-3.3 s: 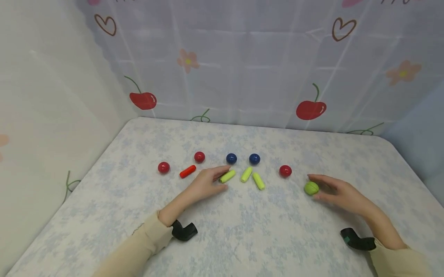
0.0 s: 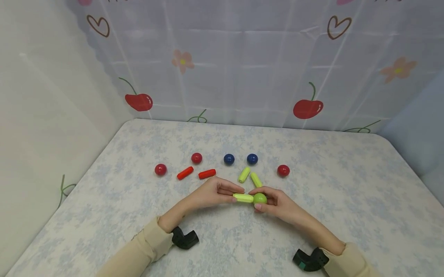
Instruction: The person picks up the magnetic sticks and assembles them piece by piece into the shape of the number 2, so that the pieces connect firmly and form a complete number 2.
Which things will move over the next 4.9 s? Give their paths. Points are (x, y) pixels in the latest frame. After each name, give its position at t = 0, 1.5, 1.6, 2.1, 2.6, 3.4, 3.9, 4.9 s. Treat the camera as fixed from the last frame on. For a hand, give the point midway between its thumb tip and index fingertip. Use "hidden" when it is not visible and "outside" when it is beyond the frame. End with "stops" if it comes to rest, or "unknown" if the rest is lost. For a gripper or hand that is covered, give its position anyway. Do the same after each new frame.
blue magnetic ball: (229, 159) (229, 159) (228, 158) (224, 175) (226, 192) (223, 193) stops
left hand: (241, 196) (234, 160) (234, 159) (230, 176) (232, 192) (240, 197) stops
right hand: (254, 199) (255, 198) (255, 197) (254, 198) (254, 197) (250, 198) (249, 199) (255, 179)

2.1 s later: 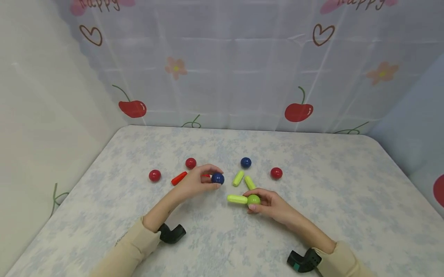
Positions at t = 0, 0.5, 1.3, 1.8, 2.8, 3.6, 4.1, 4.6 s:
yellow-green magnetic stick: (237, 199) (237, 199) (234, 199) (232, 201) (231, 200) stops
green magnetic ball: (254, 202) (254, 201) (250, 201) (248, 202) (247, 201) stops
blue magnetic ball: (218, 178) (220, 195) (217, 196) (216, 197) (215, 197) stops
yellow-green magnetic stick: (250, 183) (250, 183) (250, 183) (250, 183) (248, 181) (258, 214) (249, 219) (248, 217)
left hand: (224, 180) (227, 195) (234, 200) (236, 201) (234, 201) stops
right hand: (248, 200) (248, 200) (244, 200) (243, 201) (249, 181) (256, 209) (247, 215) (247, 208)

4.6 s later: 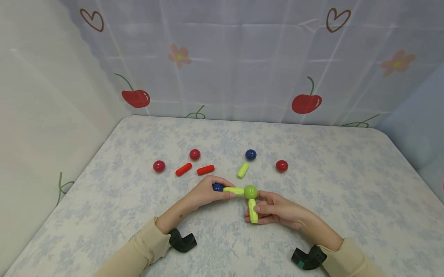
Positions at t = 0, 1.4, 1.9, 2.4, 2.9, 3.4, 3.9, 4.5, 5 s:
red magnetic ball: (195, 155) (195, 155) (194, 155) (193, 152) (221, 194) (245, 228) (249, 228) (252, 224) (255, 221)
left hand: (237, 192) (224, 173) (199, 151) (198, 152) (226, 194) (248, 227) (253, 227) (254, 226) (252, 222)
right hand: (252, 202) (252, 196) (252, 197) (252, 196) (252, 195) stops

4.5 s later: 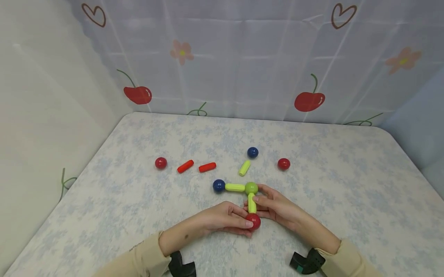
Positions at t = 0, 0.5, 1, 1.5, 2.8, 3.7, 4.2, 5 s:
yellow-green magnetic stick: (245, 168) (245, 168) (245, 168) (245, 168) (243, 170) (238, 165) (232, 183) (238, 218)
left hand: (255, 224) (253, 220) (249, 216) (240, 156) (243, 172) (236, 168) (230, 186) (235, 219)

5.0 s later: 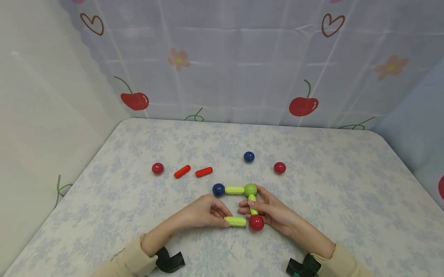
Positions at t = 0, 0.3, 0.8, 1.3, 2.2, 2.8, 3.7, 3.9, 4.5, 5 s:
red magnetic ball: (157, 168) (157, 168) (157, 168) (157, 168) (157, 168) (157, 168) (158, 168) (157, 167) (170, 163) (211, 206)
left hand: (232, 222) (234, 223) (234, 221) (234, 221) (233, 220) (228, 214) (164, 167) (163, 167) (176, 163) (217, 207)

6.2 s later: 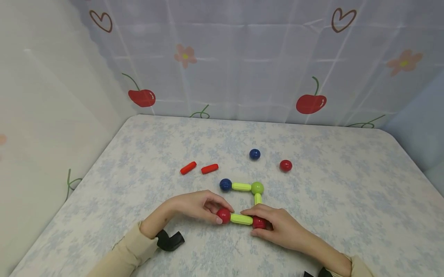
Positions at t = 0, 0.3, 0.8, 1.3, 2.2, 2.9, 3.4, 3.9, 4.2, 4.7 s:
yellow-green magnetic stick: (241, 186) (241, 186) (241, 186) (241, 186) (241, 186) (241, 186) (242, 186) (242, 181) (241, 179) (242, 176)
green magnetic ball: (257, 188) (257, 188) (257, 188) (257, 188) (257, 188) (257, 188) (258, 187) (258, 183) (257, 181) (257, 178)
blue magnetic ball: (225, 185) (225, 185) (225, 185) (225, 185) (225, 185) (225, 185) (226, 184) (226, 178) (226, 177) (227, 175)
yellow-green magnetic stick: (258, 199) (258, 199) (258, 199) (258, 199) (258, 199) (258, 199) (258, 198) (258, 193) (257, 190) (258, 187)
red magnetic ball: (259, 223) (259, 223) (260, 221) (260, 220) (260, 221) (260, 221) (261, 219) (260, 212) (259, 209) (259, 207)
yellow-green magnetic stick: (241, 219) (241, 219) (242, 219) (242, 218) (242, 219) (242, 218) (242, 216) (242, 209) (241, 207) (242, 204)
red magnetic ball: (223, 215) (223, 215) (224, 215) (223, 215) (223, 215) (223, 215) (224, 212) (225, 206) (224, 204) (225, 201)
red magnetic stick: (210, 168) (210, 168) (210, 168) (210, 168) (211, 166) (206, 192) (208, 220) (216, 226) (217, 222) (220, 219)
left hand: (228, 218) (228, 214) (228, 213) (224, 204) (215, 168) (212, 187) (217, 211) (223, 212) (225, 210) (228, 206)
right hand: (247, 224) (247, 223) (244, 222) (244, 219) (244, 220) (244, 220) (245, 219) (245, 212) (244, 209) (244, 206)

